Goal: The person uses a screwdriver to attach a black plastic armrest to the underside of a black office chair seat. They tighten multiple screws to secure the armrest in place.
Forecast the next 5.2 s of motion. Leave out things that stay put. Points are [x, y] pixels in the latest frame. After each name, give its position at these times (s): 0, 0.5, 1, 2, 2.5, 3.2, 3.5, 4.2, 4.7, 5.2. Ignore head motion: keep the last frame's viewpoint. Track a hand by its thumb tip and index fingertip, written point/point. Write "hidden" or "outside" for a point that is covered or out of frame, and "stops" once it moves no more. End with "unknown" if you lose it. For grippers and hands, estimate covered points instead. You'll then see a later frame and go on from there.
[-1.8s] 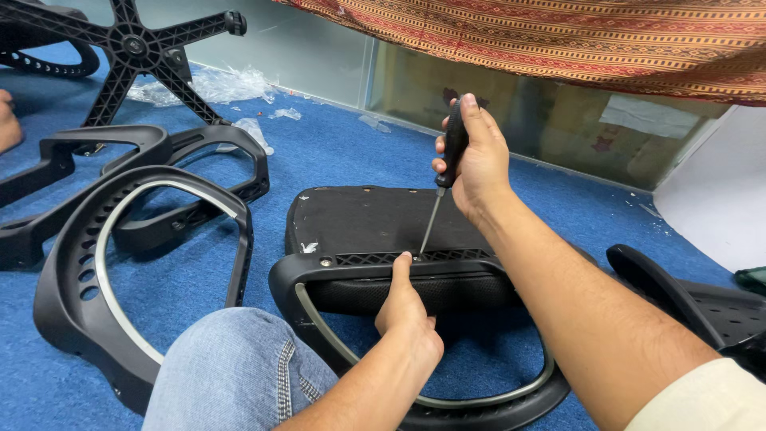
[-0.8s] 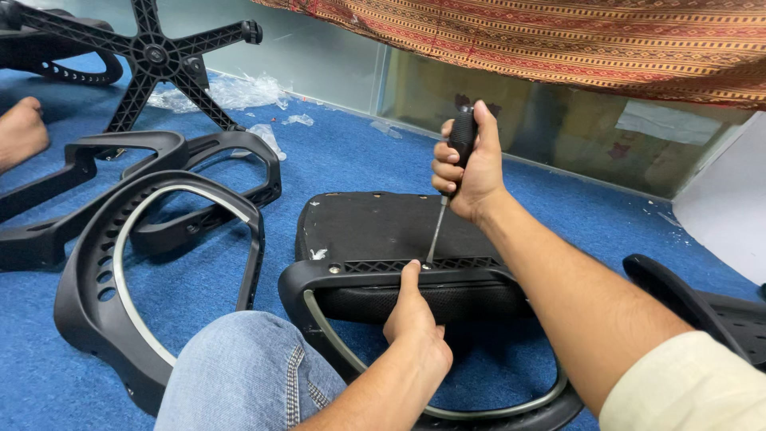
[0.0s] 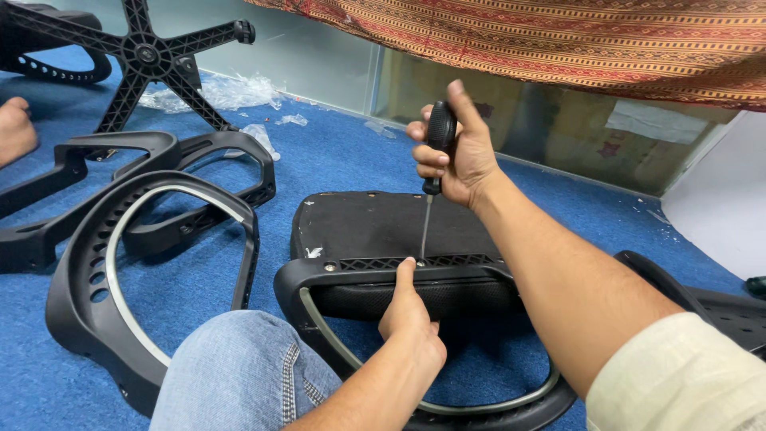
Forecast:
right hand: [467, 81]/[432, 120] [461, 95]/[444, 119] [432, 111]/[439, 120] [455, 104]/[450, 118] [463, 92]/[451, 119] [450, 90]/[426, 111] [467, 93]/[444, 108] [430, 101]/[432, 99] [428, 107]/[438, 99] [457, 99]/[447, 104]

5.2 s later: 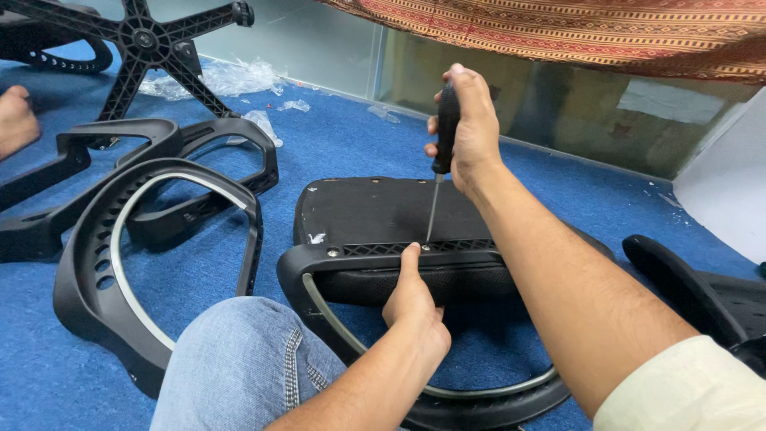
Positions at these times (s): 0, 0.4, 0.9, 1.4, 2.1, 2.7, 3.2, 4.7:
black-handled screwdriver: [442, 163] [441, 162] [440, 162] [438, 163] [438, 163] [442, 161] [439, 165] [444, 179]
left hand: [416, 244]/[425, 275] [414, 243]/[423, 273] [414, 246]/[429, 269] [414, 246]/[428, 268] [416, 246]/[429, 271] [415, 245]/[428, 269] [414, 246]/[428, 268] [411, 254]/[411, 294]
right hand: [461, 75]/[450, 82] [451, 80]/[449, 71] [455, 87]/[449, 68] [440, 82]/[446, 69] [446, 85]/[444, 67] [448, 90]/[456, 68] [436, 90]/[440, 72] [429, 115]/[452, 93]

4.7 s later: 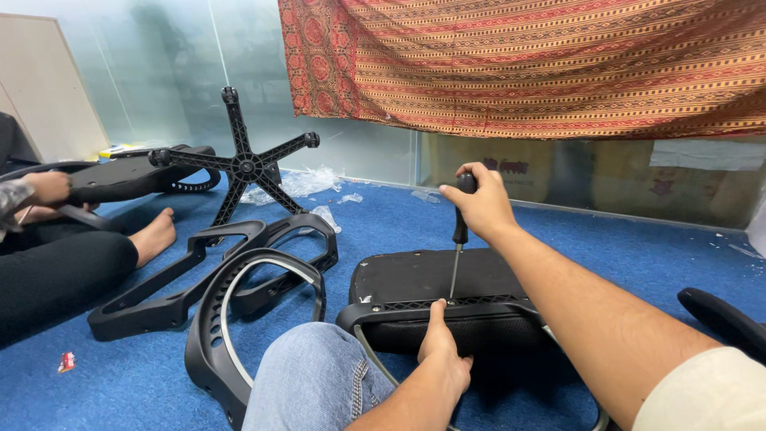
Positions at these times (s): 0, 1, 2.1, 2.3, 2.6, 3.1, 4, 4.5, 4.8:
left hand: [440, 299]/[447, 338] [441, 299]/[448, 333] [442, 295]/[452, 322] [443, 294]/[451, 331] stops
right hand: [443, 188]/[460, 170] [461, 180]/[461, 172] [474, 176]/[465, 169] [452, 177]/[458, 170] [462, 171]/[459, 160] [466, 168]/[467, 153] [441, 176]/[454, 168] [452, 173]/[455, 165] [454, 179]/[459, 161]

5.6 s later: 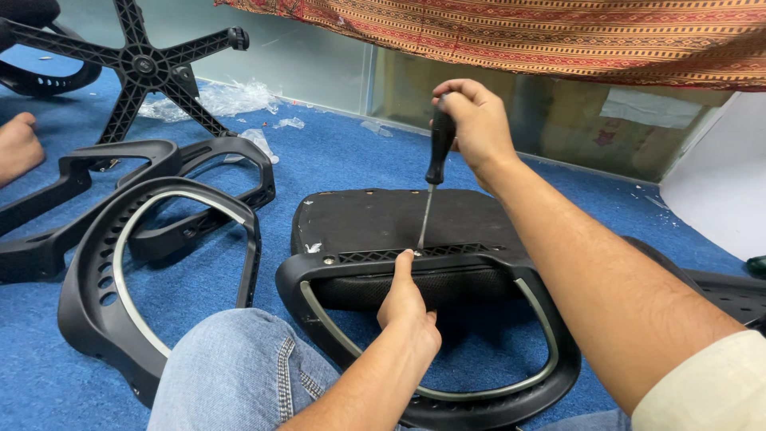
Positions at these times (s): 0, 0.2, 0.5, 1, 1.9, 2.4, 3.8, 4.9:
right hand: [443, 101]/[435, 94] [415, 110]/[422, 92] [446, 105]/[438, 93] [455, 107]/[444, 98] [419, 117]/[424, 93] [423, 111]/[434, 88] [455, 107]/[443, 95] [442, 111]/[440, 88]

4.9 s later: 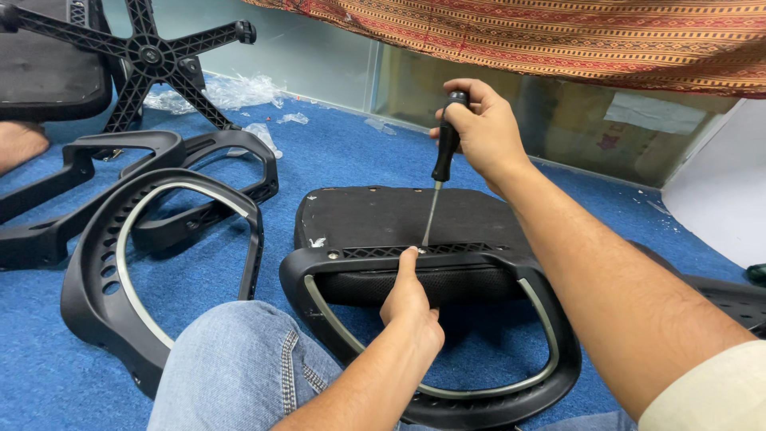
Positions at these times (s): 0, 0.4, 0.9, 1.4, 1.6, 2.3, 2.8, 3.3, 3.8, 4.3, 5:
black-handled screwdriver: [442, 170] [432, 170] [497, 230] [493, 255] [492, 254] [490, 249] [492, 245] [483, 222] [456, 166] [452, 169] [439, 168]
left hand: [414, 249]/[417, 288] [411, 248]/[418, 278] [413, 249]/[421, 278] [414, 246]/[426, 271] [415, 246]/[427, 270] [418, 247]/[426, 272] [414, 245]/[422, 273] [415, 246]/[423, 281] [417, 247]/[420, 285] [415, 247]/[425, 275] [415, 250]/[424, 274]
right hand: [449, 110]/[446, 87] [432, 112]/[433, 85] [422, 206]/[425, 208] [422, 249]/[433, 244] [422, 251]/[431, 246] [422, 251]/[431, 247] [421, 249]/[429, 247] [446, 180]/[429, 165] [468, 102]/[471, 80] [468, 106]/[460, 83] [448, 97]/[441, 86]

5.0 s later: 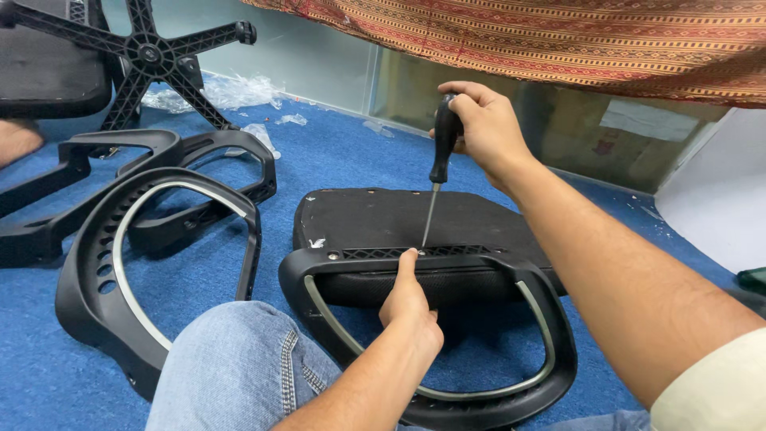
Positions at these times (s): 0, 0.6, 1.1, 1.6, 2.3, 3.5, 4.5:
right hand: [449, 100]/[442, 90] [436, 111]/[444, 99] [439, 109]/[447, 99] [435, 111]/[432, 97] [420, 118]/[434, 98] [424, 115]/[437, 94] [432, 111]/[440, 96]

